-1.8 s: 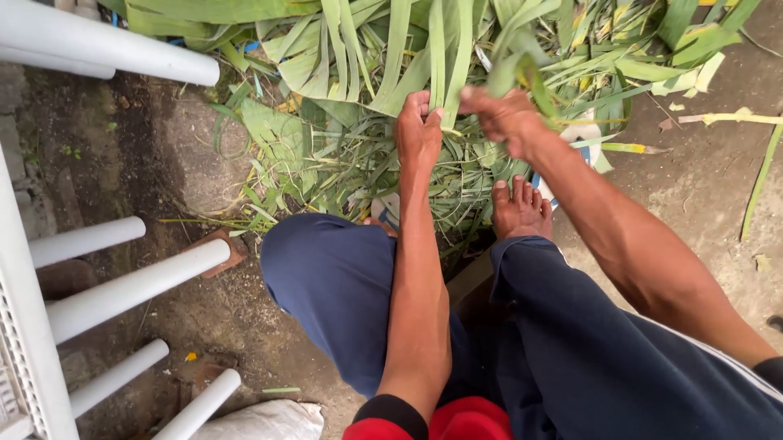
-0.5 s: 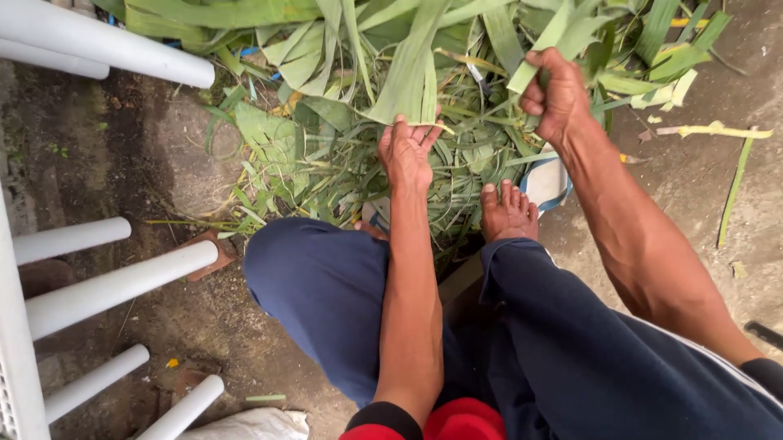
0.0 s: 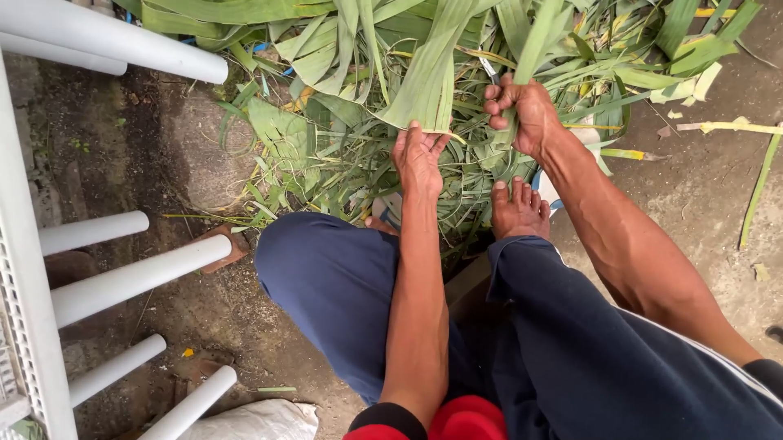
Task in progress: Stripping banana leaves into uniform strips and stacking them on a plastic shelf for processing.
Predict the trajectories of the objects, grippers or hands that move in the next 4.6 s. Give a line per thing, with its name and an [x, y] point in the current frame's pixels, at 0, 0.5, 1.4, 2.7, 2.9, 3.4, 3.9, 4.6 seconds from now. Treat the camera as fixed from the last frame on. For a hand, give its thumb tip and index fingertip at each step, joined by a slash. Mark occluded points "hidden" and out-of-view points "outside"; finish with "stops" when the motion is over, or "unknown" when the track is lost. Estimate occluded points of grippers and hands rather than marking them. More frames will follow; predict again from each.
large split banana leaf: [410, 67] [415, 63] [397, 40] [400, 15] [427, 11] [393, 15] [394, 28] [395, 40]
bundle of banana leaf strips: [529, 55] [508, 63] [494, 45] [465, 44] [478, 43] [483, 35] [494, 39] [496, 40]
left hand: [416, 122]/[418, 118] [419, 119]/[425, 112] [407, 99]/[416, 87] [415, 93]/[422, 89] [389, 81]/[425, 93] [399, 101]/[402, 84] [397, 103]/[388, 81] [392, 111]/[385, 90]
right hand: [501, 110]/[512, 88] [464, 91]/[477, 99] [465, 77]/[475, 59] [445, 95]/[454, 120] [456, 90]/[465, 111] [456, 105]/[461, 104] [456, 99]/[459, 90] [459, 82]/[462, 95]

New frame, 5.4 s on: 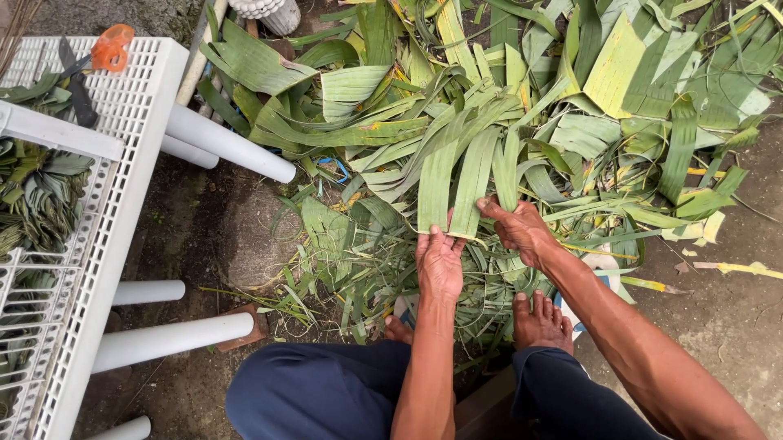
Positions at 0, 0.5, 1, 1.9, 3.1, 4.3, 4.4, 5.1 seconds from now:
bundle of banana leaf strips: [505, 177] [504, 177] [505, 177] [505, 180] [564, 117] [535, 205] [535, 204] [515, 182]
left hand: [435, 224]/[432, 212] [438, 228]/[435, 216] [455, 226]/[440, 210] [461, 228]/[440, 212] [447, 243]/[432, 229] [446, 246]/[438, 239] stops
right hand: [484, 208]/[490, 217] [477, 218]/[485, 218] [477, 214]/[489, 219] [475, 217]/[486, 223] [524, 129]/[532, 140] [514, 223]/[493, 239] [510, 227]/[492, 239] [480, 196]/[483, 218]

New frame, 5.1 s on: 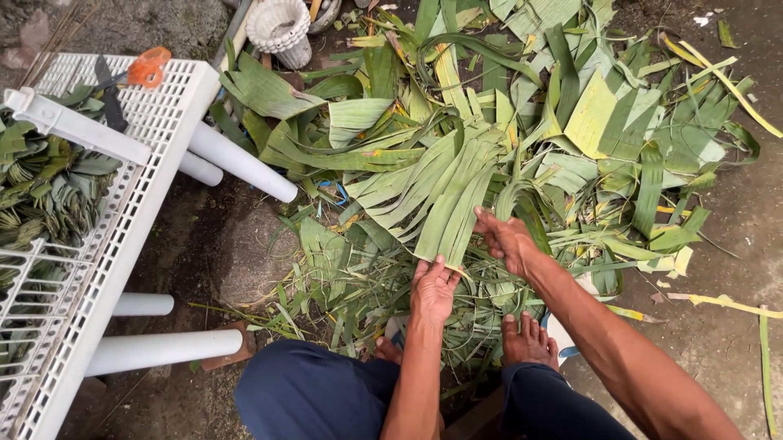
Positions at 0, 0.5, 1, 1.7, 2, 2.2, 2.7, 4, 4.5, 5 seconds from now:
large split banana leaf: [443, 193] [435, 174] [428, 158] [438, 152] [446, 165] [442, 163] [437, 168] [431, 174] [432, 160] outside
bundle of banana leaf strips: [508, 202] [507, 159] [519, 133] [563, 106] [514, 142] [503, 147] [495, 174] [511, 179] [599, 156] [645, 175]
left hand: [442, 255]/[434, 249] [429, 207]/[433, 207] [427, 184]/[437, 181] [444, 181]/[450, 180] [448, 200]/[453, 200] [439, 200]/[444, 200] [438, 203]/[443, 202] [441, 210]/[451, 208] [409, 194]/[422, 188] outside
right hand: [476, 213]/[477, 234] [471, 177]/[484, 187] [486, 135]/[500, 146] [524, 125]/[539, 145] [479, 155]/[494, 164] [466, 164]/[486, 173] [465, 183]/[473, 190] [486, 187]/[491, 201] [580, 169]/[575, 174] [621, 199]/[624, 199]

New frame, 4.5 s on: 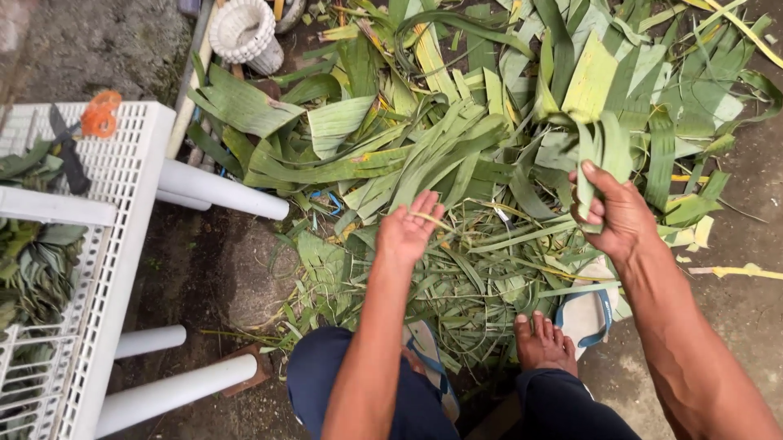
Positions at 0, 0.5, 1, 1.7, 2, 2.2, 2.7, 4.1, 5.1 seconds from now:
large split banana leaf: [422, 165] outside [400, 143] stops
bundle of banana leaf strips: [602, 153] [657, 170] [541, 229] [463, 255] [464, 252] [466, 255] [363, 240] [382, 211] [388, 211]
small black-handled knife: [504, 218] [504, 218] hidden hidden hidden hidden hidden [492, 164] [411, 221]
left hand: [401, 210]/[415, 199] [297, 13]/outside [483, 235]/[494, 242] [452, 249]/[447, 250] [466, 260]/[463, 255] [452, 260]/[458, 267] [363, 219]/[373, 211] [329, 166]/[362, 176] [333, 179]/[366, 179]
right hand: [582, 170]/[578, 175] [631, 199]/[635, 198] [531, 250]/[541, 252] [473, 244]/[471, 274] [450, 277]/[449, 284] [456, 284]/[454, 288] [485, 255]/[475, 264] [518, 182]/[516, 175] [419, 230]/[429, 240]

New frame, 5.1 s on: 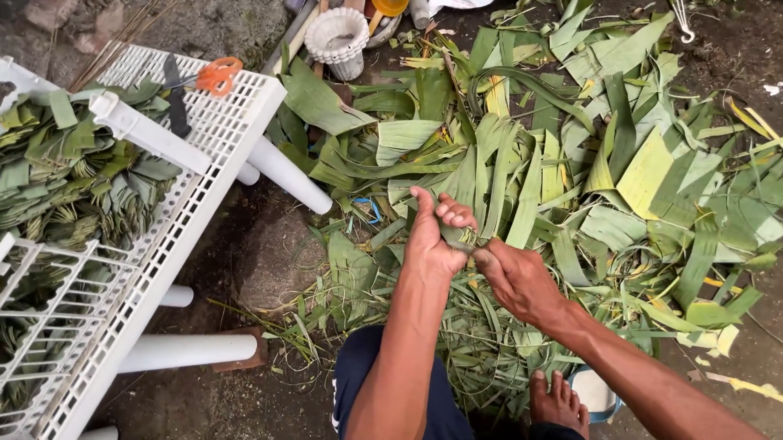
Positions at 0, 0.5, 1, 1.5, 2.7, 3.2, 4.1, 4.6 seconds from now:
bundle of banana leaf strips: [453, 232] [454, 231] [461, 189] [459, 187] [472, 192] [470, 192] [469, 188] [467, 209]
small black-handled knife: [480, 247] [489, 235] [554, 224] [545, 224] [524, 217] [517, 220] [554, 227] [528, 248]
left hand: [409, 189]/[441, 197] [413, 189]/[445, 201] [477, 193]/[481, 168] [449, 180]/[463, 165] [463, 187]/[479, 170] [460, 185]/[477, 168] [485, 199]/[496, 174] [463, 183]/[475, 177]
right hand: [484, 257]/[487, 270] [485, 248]/[492, 257] [517, 210]/[524, 219] [548, 220]/[522, 228] [536, 218]/[512, 248] [531, 221]/[507, 250] [531, 221]/[525, 250] [497, 255]/[495, 266]

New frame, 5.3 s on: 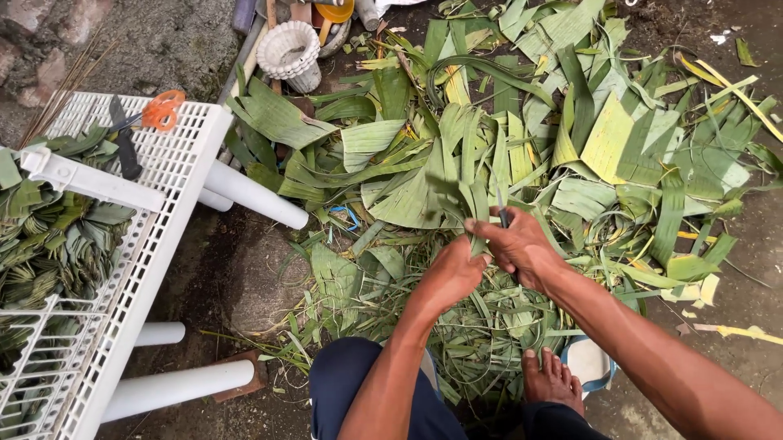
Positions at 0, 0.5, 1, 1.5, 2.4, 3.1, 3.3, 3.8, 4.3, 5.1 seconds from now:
bundle of banana leaf strips: [475, 214] [500, 230] [494, 232] [494, 233] [481, 259] [485, 261] [458, 252] [481, 256] [458, 243] [461, 157]
small black-handled knife: [504, 218] [531, 236] [536, 239] [534, 242] [511, 250] [513, 215] [514, 238] [499, 234] [496, 248] [488, 192]
left hand: [483, 256]/[477, 253] [486, 273]/[475, 247] [477, 285]/[476, 258] [472, 278]/[477, 263] [493, 258]/[503, 258] [489, 270]/[496, 269] [470, 254]/[474, 252] [485, 276]/[479, 262] [460, 248]/[476, 250] [451, 201]/[473, 209]
right hand: [467, 225]/[492, 219] [496, 229]/[512, 230] [507, 220]/[520, 221] [504, 224]/[521, 227] [509, 235]/[505, 245] [497, 223]/[506, 230] [502, 233]/[498, 246] [483, 241]/[492, 238] [498, 243]/[490, 270] [495, 185]/[463, 178]

